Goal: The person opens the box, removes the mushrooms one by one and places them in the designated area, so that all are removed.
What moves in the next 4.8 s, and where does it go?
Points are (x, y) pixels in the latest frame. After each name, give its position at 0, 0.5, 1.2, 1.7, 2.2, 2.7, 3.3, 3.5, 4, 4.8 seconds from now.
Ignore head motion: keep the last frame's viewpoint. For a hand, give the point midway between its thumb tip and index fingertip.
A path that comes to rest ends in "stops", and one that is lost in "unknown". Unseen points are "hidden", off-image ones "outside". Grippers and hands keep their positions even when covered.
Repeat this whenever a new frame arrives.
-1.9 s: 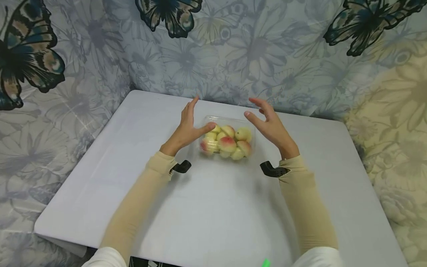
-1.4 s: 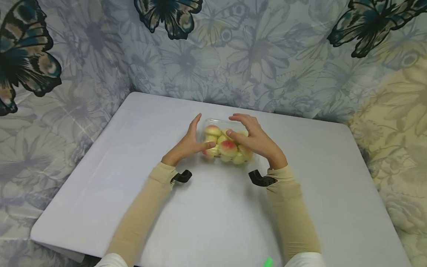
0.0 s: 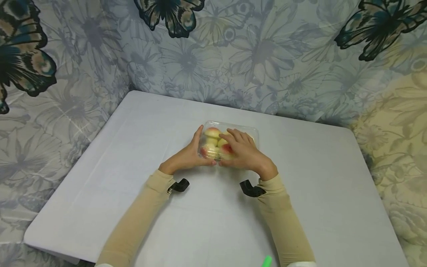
right hand: (226, 149) (226, 149) (225, 149) (225, 148) (226, 149) (227, 149) (227, 148) (227, 148) (227, 147) (232, 139)

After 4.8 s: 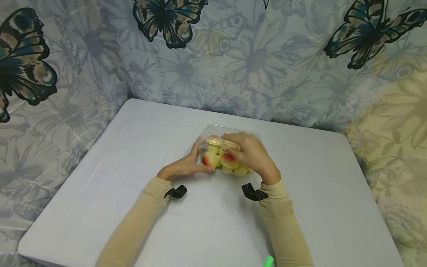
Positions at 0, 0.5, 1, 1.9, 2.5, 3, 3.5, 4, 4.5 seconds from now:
right hand: (228, 144) (247, 131) (274, 130) (268, 134) (270, 128) (269, 128) (266, 129) (263, 132) (263, 135)

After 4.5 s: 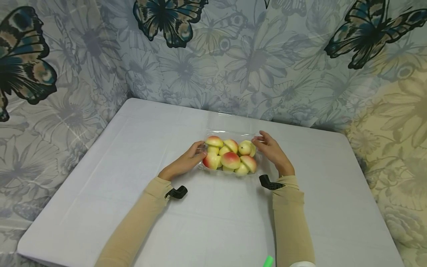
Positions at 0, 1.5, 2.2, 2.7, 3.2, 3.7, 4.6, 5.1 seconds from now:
yellow mushroom with red cap: (230, 162) (230, 162) (230, 162) (230, 161) (230, 161) (230, 161) (233, 156) (236, 151)
right hand: (263, 135) (253, 128) (237, 151) (234, 159) (233, 161) (233, 160) (237, 153) (239, 147)

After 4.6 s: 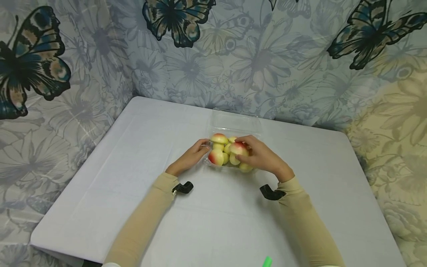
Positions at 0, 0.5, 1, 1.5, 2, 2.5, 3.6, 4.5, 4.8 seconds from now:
yellow mushroom with red cap: (238, 153) (241, 149) (241, 144) (246, 140) (255, 135) (263, 132) (277, 132) (283, 133) (282, 133)
right hand: (242, 150) (245, 145) (246, 139) (251, 136) (261, 129) (269, 125) (283, 126) (288, 127) (287, 127)

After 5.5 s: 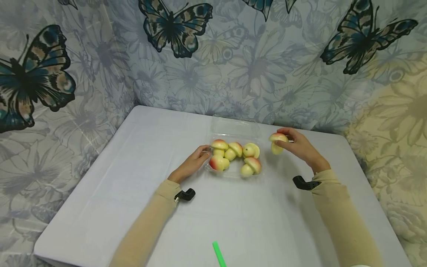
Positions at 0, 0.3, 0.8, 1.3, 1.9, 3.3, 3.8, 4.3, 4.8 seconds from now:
yellow mushroom with red cap: (278, 143) (277, 145) (276, 149) (278, 151) (277, 152) (276, 153) stops
right hand: (283, 136) (281, 139) (281, 142) (282, 144) (280, 145) (278, 147) stops

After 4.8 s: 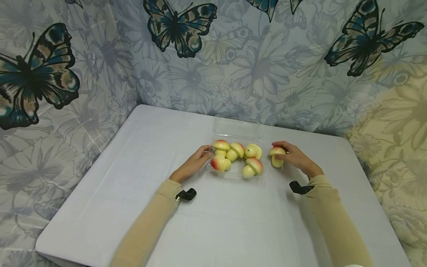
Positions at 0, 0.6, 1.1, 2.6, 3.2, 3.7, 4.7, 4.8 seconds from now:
right hand: (279, 150) (280, 143) (280, 134) (270, 134) (267, 144) (265, 150) (259, 160) (259, 161)

